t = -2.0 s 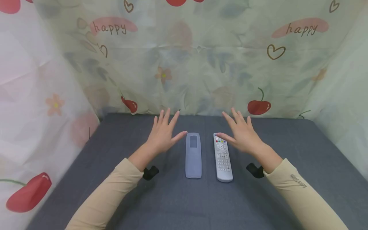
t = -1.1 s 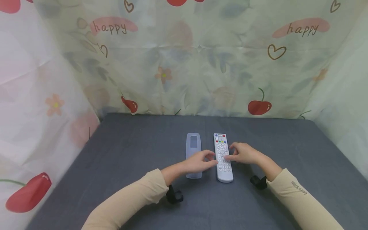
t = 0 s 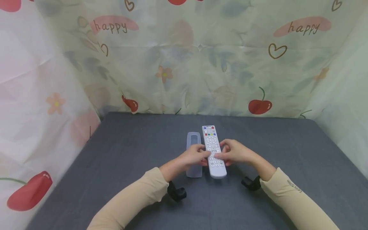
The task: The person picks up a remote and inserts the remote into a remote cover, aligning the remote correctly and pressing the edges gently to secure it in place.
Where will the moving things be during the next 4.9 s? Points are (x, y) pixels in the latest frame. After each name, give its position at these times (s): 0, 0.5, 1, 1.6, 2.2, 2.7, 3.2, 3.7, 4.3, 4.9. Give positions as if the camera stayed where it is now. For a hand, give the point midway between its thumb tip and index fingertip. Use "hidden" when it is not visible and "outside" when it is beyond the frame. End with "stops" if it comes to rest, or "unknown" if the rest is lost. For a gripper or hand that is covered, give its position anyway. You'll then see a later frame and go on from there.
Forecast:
white remote control: (214, 151) (207, 146) (204, 142) (204, 140) (206, 131) (202, 142) (202, 143) (202, 143) (203, 143) (207, 141)
left hand: (209, 149) (202, 142) (198, 140) (198, 137) (197, 136) (197, 134) (196, 134) (197, 134) (198, 136) (189, 140)
right hand: (216, 150) (210, 145) (205, 142) (206, 141) (207, 135) (207, 140) (210, 135) (207, 134) (205, 138) (209, 136)

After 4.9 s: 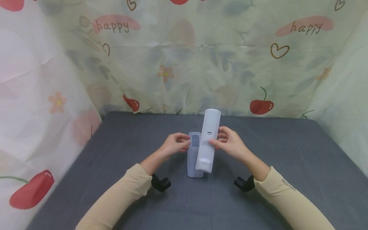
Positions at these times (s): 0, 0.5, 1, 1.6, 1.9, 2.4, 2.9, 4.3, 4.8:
white remote control: (208, 141) (211, 138) (214, 129) (214, 125) (214, 126) (212, 127) (209, 127) (205, 127) (204, 127)
left hand: (191, 139) (190, 150) (189, 151) (189, 151) (189, 151) (189, 151) (189, 151) (188, 147) (188, 144)
right hand: (210, 136) (214, 133) (216, 126) (217, 123) (216, 124) (214, 125) (211, 125) (207, 124) (206, 124)

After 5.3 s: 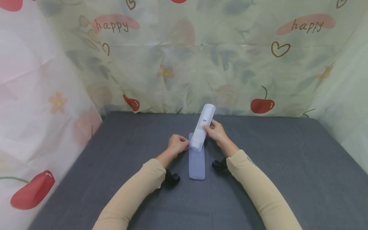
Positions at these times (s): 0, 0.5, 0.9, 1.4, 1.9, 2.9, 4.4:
white remote control: (203, 127) (201, 127) (200, 126) (201, 124) (199, 119) (199, 118) (207, 121)
left hand: (188, 142) (189, 141) (190, 140) (196, 137) (196, 133) (197, 131) (195, 134)
right hand: (205, 122) (202, 123) (202, 122) (203, 119) (209, 125) (209, 139) (207, 129)

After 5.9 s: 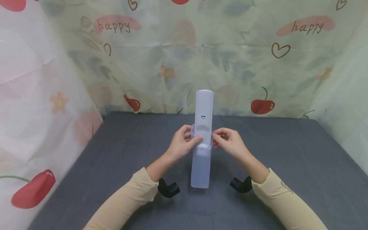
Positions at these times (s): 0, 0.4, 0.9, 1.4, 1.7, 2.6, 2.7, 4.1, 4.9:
white remote control: (203, 123) (205, 123) (205, 124) (212, 122) (211, 122) (207, 127) (207, 127) (202, 125) (210, 126)
right hand: (210, 134) (212, 132) (211, 127) (214, 123) (212, 123) (208, 128) (208, 129) (211, 134) (212, 125)

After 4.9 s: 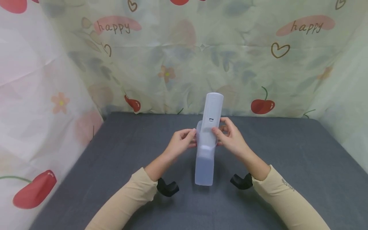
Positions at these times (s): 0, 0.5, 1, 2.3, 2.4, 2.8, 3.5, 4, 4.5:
right hand: (212, 124) (211, 124) (208, 126) (211, 135) (211, 134) (212, 131) (212, 124) stops

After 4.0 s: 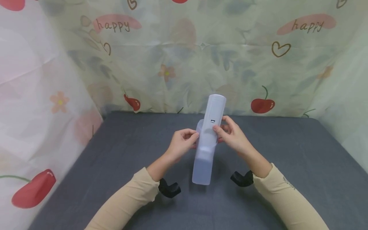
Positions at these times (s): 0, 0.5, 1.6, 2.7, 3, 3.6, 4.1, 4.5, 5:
white remote control: (211, 128) (209, 129) (201, 128) (205, 132) (209, 135) (212, 129) (211, 132) (210, 133) (207, 134)
left hand: (199, 134) (199, 133) (200, 131) (205, 135) (206, 138) (201, 135) (201, 136) (200, 135) (204, 136)
right hand: (213, 123) (211, 125) (209, 136) (213, 130) (210, 125) (215, 121) (212, 123) stops

